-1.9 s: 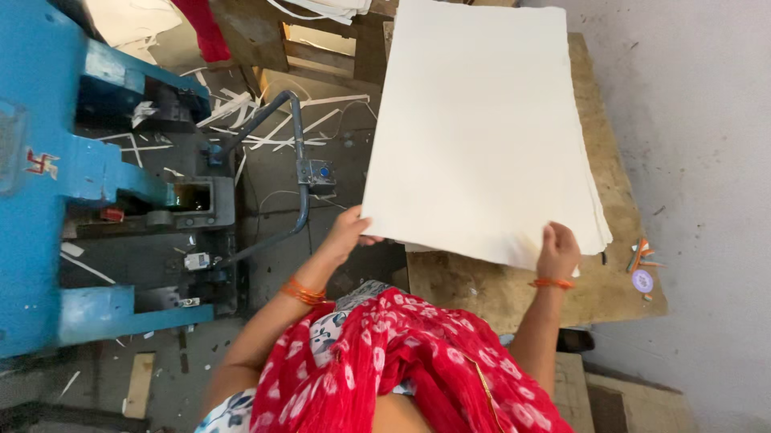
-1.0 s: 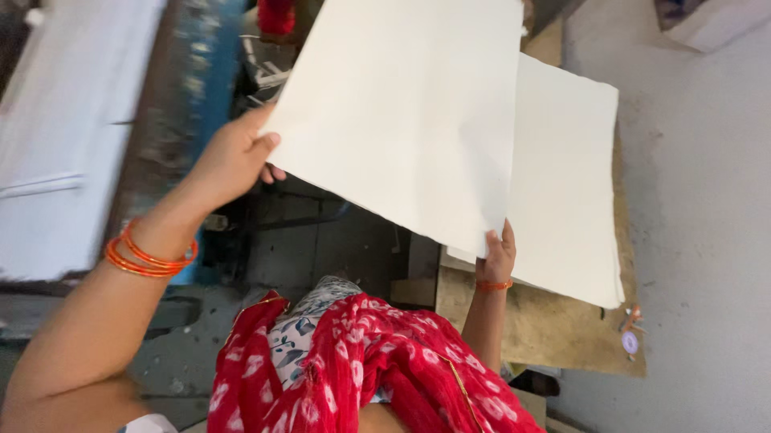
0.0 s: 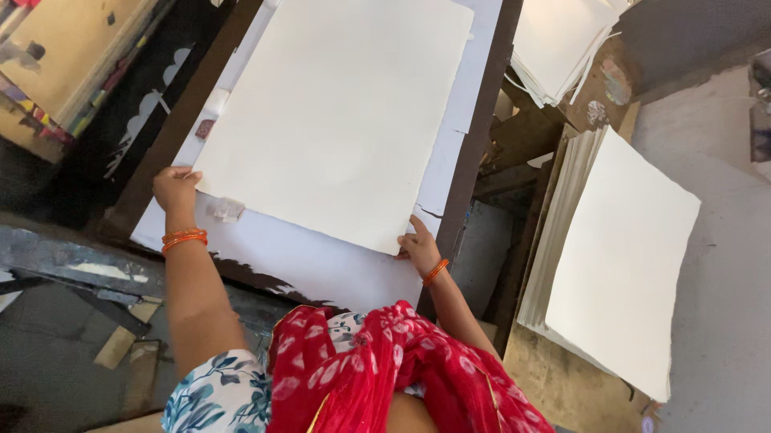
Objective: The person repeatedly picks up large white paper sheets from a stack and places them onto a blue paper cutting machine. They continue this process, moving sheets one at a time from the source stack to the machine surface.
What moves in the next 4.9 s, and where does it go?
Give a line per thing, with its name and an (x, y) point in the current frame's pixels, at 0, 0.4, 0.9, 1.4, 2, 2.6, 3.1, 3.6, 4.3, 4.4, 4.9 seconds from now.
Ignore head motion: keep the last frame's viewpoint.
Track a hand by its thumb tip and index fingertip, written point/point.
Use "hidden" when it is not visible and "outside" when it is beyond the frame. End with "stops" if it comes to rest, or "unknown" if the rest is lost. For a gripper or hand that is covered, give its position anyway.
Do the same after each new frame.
large white paper sheet: (337, 120) (342, 107) (563, 45) stops
large white paper sheet: (624, 255) (624, 255) (619, 251) (600, 291) (598, 273) (613, 255) (612, 244) (613, 247) (617, 249) (616, 254) (610, 243)
left hand: (200, 178)/(190, 173) (195, 186)/(175, 177) (218, 212)/(192, 190) (445, 279)/(451, 260) (516, 319)/(519, 309) (516, 308)/(518, 294) (516, 306)/(516, 292) (517, 305)/(519, 289) (657, 213)/(643, 162) (600, 252)/(601, 223) (535, 286)/(533, 289)
right hand: (399, 239)/(405, 216) (473, 232)/(473, 222) (539, 284)/(554, 291) (535, 278)/(543, 276) (533, 278)/(539, 286) (539, 278)/(546, 291) (538, 274)/(545, 290) (533, 277)/(544, 285) (535, 281)/(548, 287) (535, 277)/(547, 283) (536, 271)/(547, 267)

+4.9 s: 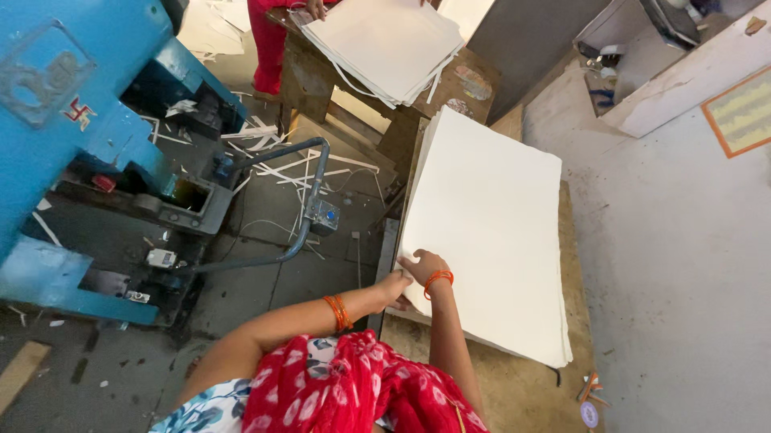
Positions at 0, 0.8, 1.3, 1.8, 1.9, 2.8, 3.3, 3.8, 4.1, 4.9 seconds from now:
large white paper sheet: (485, 231) (445, 244) (317, 120) (187, 137) (189, 144) (495, 80) stops
large white paper sheet: hidden hidden (487, 237) (487, 237) (487, 237) (480, 231) (485, 218) (484, 215) (490, 219) (489, 220)
left hand: (408, 277)/(411, 281) (343, 279)/(354, 270) (162, 161)/(167, 156) (42, 220)/(30, 218) (27, 230)/(14, 228) unknown
right hand: (401, 259)/(417, 256) (498, 350)/(512, 345) (403, 235)/(411, 221) (269, 245)/(277, 231) (269, 246)/(275, 235) (414, 271)/(432, 275) (416, 268)/(432, 273) (420, 267)/(433, 271) (422, 262)/(431, 268) (419, 263)/(426, 269)

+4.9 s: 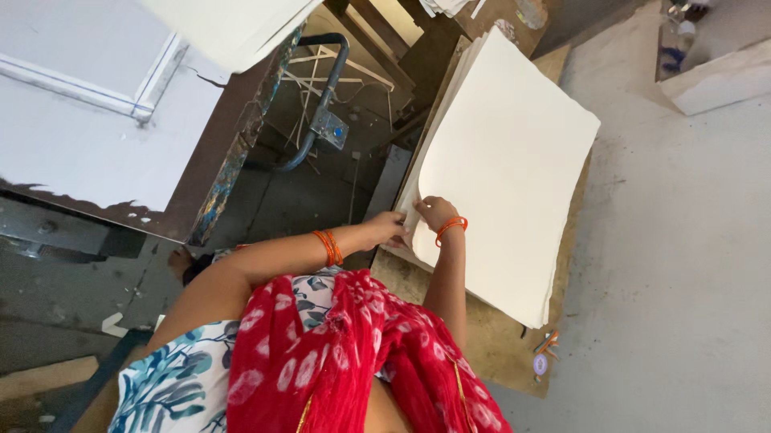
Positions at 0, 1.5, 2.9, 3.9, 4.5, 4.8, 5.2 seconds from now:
large white paper sheet: (506, 174) (517, 178) (505, 221) (516, 200) (516, 189) (488, 186) (479, 181)
left hand: (408, 227)/(411, 224) (388, 224)/(390, 201) (379, 223)/(382, 229) (401, 224)/(396, 223) (396, 220)/(406, 214) (344, 214)/(352, 205) (332, 207)/(341, 196)
right hand: (415, 201)/(421, 208) (410, 200)/(416, 202) (512, 260)/(524, 259) (502, 285)/(505, 286) (511, 298)/(512, 300) (502, 307)/(512, 310) (489, 306)/(498, 304)

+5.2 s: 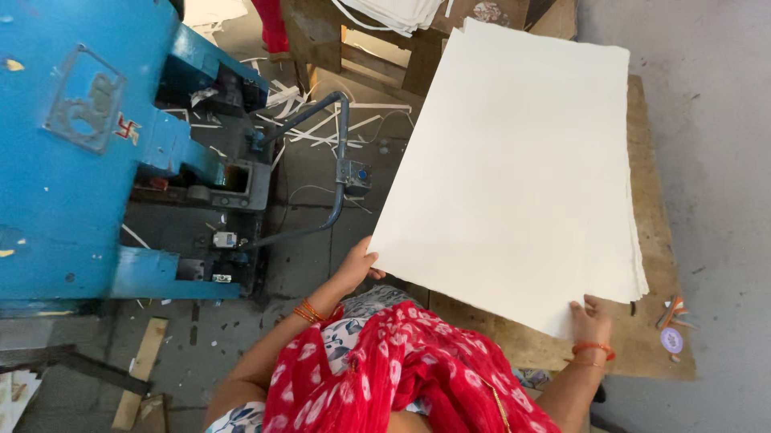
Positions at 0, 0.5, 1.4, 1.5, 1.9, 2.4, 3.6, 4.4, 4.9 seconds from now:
large white paper sheet: (506, 174) (476, 167) (207, 96) (212, 112) (207, 129) (201, 113) stops
large white paper sheet: hidden (566, 165) (566, 165) (566, 165) (566, 165) (565, 156) (541, 225) (489, 177) (386, 135)
left hand: (376, 250)/(382, 237) (362, 199)/(370, 180) (88, 195)/(79, 201) (106, 209)/(98, 212) (99, 234)/(93, 230) (88, 239)/(48, 235) (418, 257)/(423, 246) (373, 257)/(385, 245) (241, 179)/(252, 158)
right hand: (572, 295)/(584, 290) (545, 279)/(552, 262) (296, 163)/(295, 144) (291, 175)/(293, 155) (292, 212)/(302, 192) (447, 197)/(466, 195) (437, 232)/(453, 228) (558, 276)/(574, 270) (487, 228)/(498, 208)

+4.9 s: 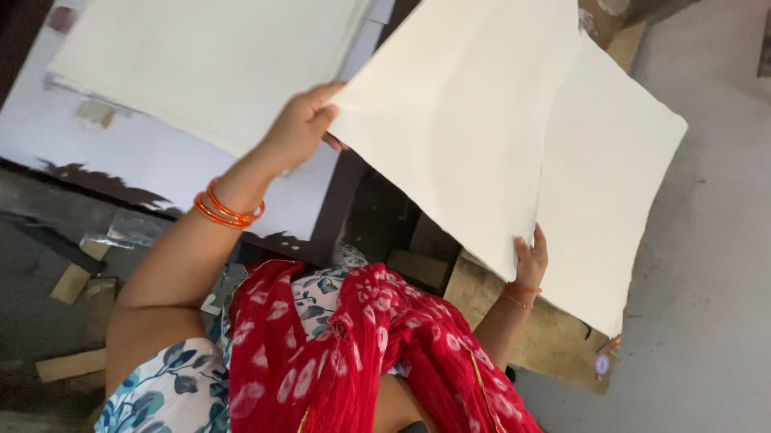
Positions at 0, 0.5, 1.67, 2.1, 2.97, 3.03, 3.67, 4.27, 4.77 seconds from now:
large white paper sheet: (464, 108) outside hidden hidden hidden hidden (221, 116) (221, 116) hidden
large white paper sheet: (602, 186) (602, 186) (574, 218) (578, 221) (580, 218) (581, 218) (591, 209) (607, 196) (575, 186)
left hand: (336, 107)/(353, 87) (123, 69)/(110, 68) unknown
right hand: (517, 237)/(531, 222) (365, 123)/(384, 96) (498, 218)/(505, 227) (479, 216)/(494, 222) (494, 216)/(497, 225) (495, 216)/(498, 224) (496, 227)/(508, 224) (597, 304)/(592, 302) (567, 294)/(581, 304)

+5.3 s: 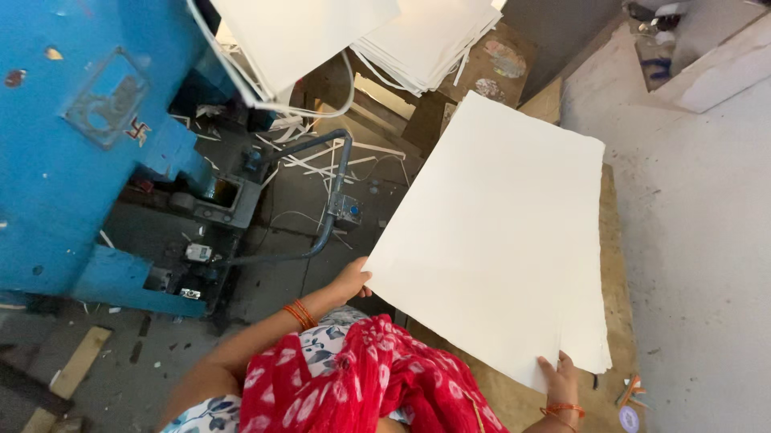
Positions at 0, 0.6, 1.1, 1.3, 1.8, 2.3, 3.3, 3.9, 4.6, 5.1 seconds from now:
large white paper sheet: (494, 235) (504, 211) (392, 65) (264, 73) (203, 139) (204, 139) hidden hidden hidden hidden
large white paper sheet: hidden (513, 227) (513, 227) (513, 227) (513, 227) (513, 227) (510, 278) (508, 276) (455, 256) (308, 167)
left hand: (372, 272)/(379, 262) (403, 213)/(416, 192) (212, 115)/(222, 100) (102, 139)/(114, 136) (73, 215)/(63, 213) (49, 225)/(38, 220) (326, 277)/(332, 260) (426, 307)/(430, 305) (333, 278)/(345, 271) (147, 184)/(158, 170)
right hand: (543, 349)/(554, 341) (552, 337)/(568, 322) (475, 219)/(487, 196) (380, 182)/(383, 158) (271, 229)/(285, 206) (386, 219)/(393, 214) (434, 282)/(451, 280) (413, 280)/(434, 274) (519, 369)/(527, 369) (400, 241)/(403, 229)

